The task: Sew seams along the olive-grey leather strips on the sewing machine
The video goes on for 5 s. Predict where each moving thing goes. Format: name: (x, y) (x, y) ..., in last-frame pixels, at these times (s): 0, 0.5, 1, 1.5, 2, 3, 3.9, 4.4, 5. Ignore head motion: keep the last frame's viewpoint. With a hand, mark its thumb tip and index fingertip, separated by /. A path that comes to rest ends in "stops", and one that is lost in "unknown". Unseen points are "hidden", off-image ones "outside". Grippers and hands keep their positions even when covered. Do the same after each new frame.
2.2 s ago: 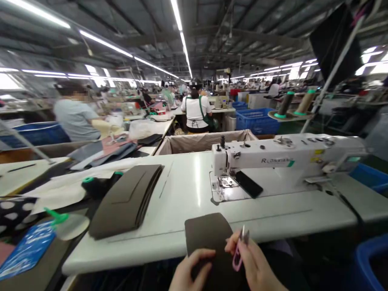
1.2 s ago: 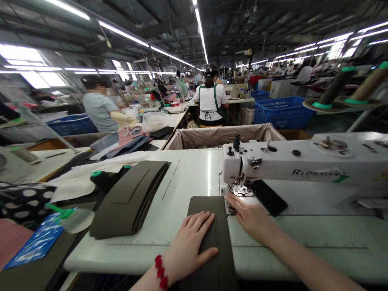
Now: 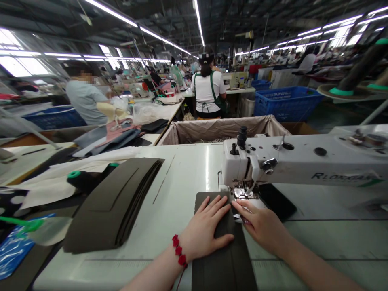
olive-grey leather strip: (221, 244) (219, 242) (220, 246) (220, 244) (217, 228) (215, 189) (213, 171) stops
left hand: (232, 239)/(233, 205) (232, 239)/(233, 206) (231, 236)/(233, 205) (229, 234)/(238, 228) (227, 230)/(236, 222) (226, 228)/(235, 216) (226, 218)/(231, 202) (227, 219)/(230, 199) (227, 219)/(229, 199)

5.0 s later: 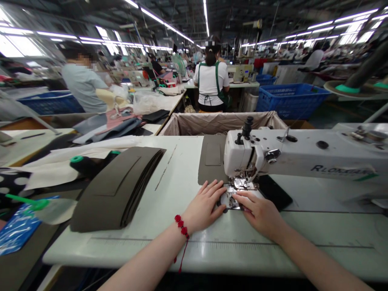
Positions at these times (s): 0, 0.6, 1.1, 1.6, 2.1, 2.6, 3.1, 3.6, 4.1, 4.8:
olive-grey leather strip: (214, 160) (214, 159) (214, 158) (213, 159) (213, 159) (200, 183) (194, 216) (194, 216) (193, 214) (191, 215)
pink thread snips: (239, 207) (263, 178) (261, 178) (258, 180) (271, 251) (274, 250) outside outside outside (202, 255)
right hand: (247, 206)/(236, 196) (261, 175)/(261, 181) (259, 176)/(258, 182) (256, 184)/(262, 190) (264, 239)/(274, 252) (267, 241)/(276, 252) outside outside outside (202, 266)/(209, 258)

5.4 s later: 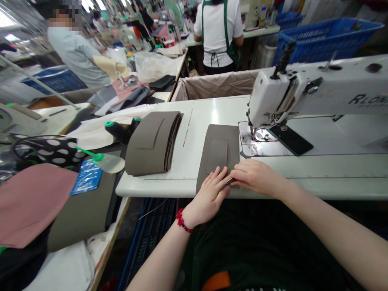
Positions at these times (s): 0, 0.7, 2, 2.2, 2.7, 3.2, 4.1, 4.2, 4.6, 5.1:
olive-grey leather strip: (219, 155) (220, 152) (214, 181) (216, 182) (225, 180) (224, 176) (227, 176) stops
pink thread snips: (229, 182) (255, 155) (303, 190) (300, 197) (294, 207) (286, 198) (287, 192) (297, 190) (280, 199) (275, 201)
left hand: (227, 188)/(233, 173) (208, 171)/(218, 169) (222, 204)/(237, 184) (226, 201)/(244, 188) (244, 196)/(268, 189) (278, 193)/(279, 185) (285, 204)/(283, 204) (288, 248)/(273, 240) (192, 200)/(197, 182) (216, 206)/(221, 190)
right hand: (233, 184)/(236, 181) (251, 162)/(254, 164) (298, 193)/(297, 194) (293, 200)/(297, 206) (291, 210)/(293, 216) (284, 203)/(285, 206) (287, 194)/(292, 203) (294, 195)/(298, 202) (272, 201)/(269, 182) (268, 201)/(267, 194)

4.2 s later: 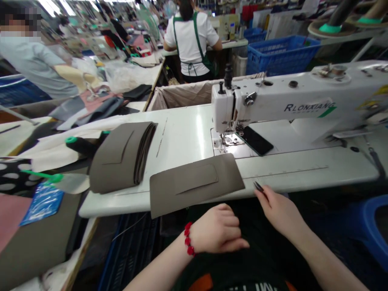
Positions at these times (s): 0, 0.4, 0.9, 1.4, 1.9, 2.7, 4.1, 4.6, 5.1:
olive-grey leather strip: (196, 183) (197, 183) (196, 185) (198, 184) (195, 190) (222, 252) (119, 155) (117, 156) (116, 157)
pink thread snips: (259, 188) (243, 199) (239, 201) (235, 213) (249, 200) (298, 198) (332, 206) outside outside
left hand: (247, 245)/(237, 240) (163, 212)/(166, 194) (186, 215)/(189, 198) (211, 202)/(218, 196) (152, 218)/(165, 205) (144, 243)/(147, 214) (130, 183)/(124, 163) unknown
right hand: (257, 193)/(262, 199) (236, 202)/(234, 185) (232, 203)/(233, 196) (231, 213)/(228, 208) (247, 199)/(238, 193) (277, 202)/(270, 200) (318, 206)/(316, 212) outside outside

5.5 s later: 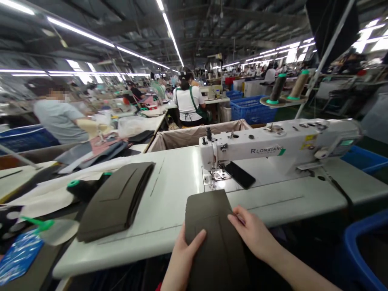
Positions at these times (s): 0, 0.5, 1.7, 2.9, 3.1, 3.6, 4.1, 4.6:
olive-grey leather strip: (213, 241) (203, 222) (205, 212) (202, 201) (202, 195) (199, 182) (196, 174) (196, 166)
pink thread snips: (239, 220) (219, 200) (219, 199) (220, 200) stops
left hand: (197, 232)/(194, 213) (205, 211)/(208, 194) (207, 204)/(210, 188) (209, 209)/(215, 198) (209, 209)/(215, 197) (206, 200)/(212, 195) (204, 198)/(210, 190) (204, 195)/(205, 183)
right hand: (233, 215)/(235, 222) (224, 200)/(212, 191) (224, 198)/(212, 189) (222, 200)/(213, 189) (222, 201)/(213, 190) (222, 202)/(213, 190) stops

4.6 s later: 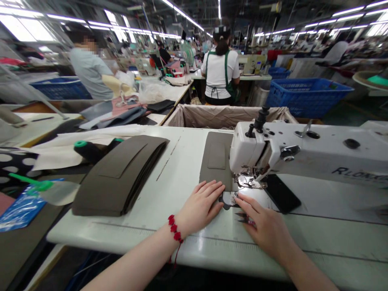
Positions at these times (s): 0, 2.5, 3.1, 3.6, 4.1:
olive-grey leather strip: (218, 160) (189, 215) (195, 243) (204, 243) (203, 242)
pink thread snips: (246, 219) (242, 220) outside outside outside
left hand: (222, 204)/(227, 188) (201, 210)/(200, 188) (216, 252)/(228, 227) (223, 251)/(235, 226) (223, 251)/(235, 227)
right hand: (249, 221)/(236, 200) (246, 222)/(234, 210) outside outside outside

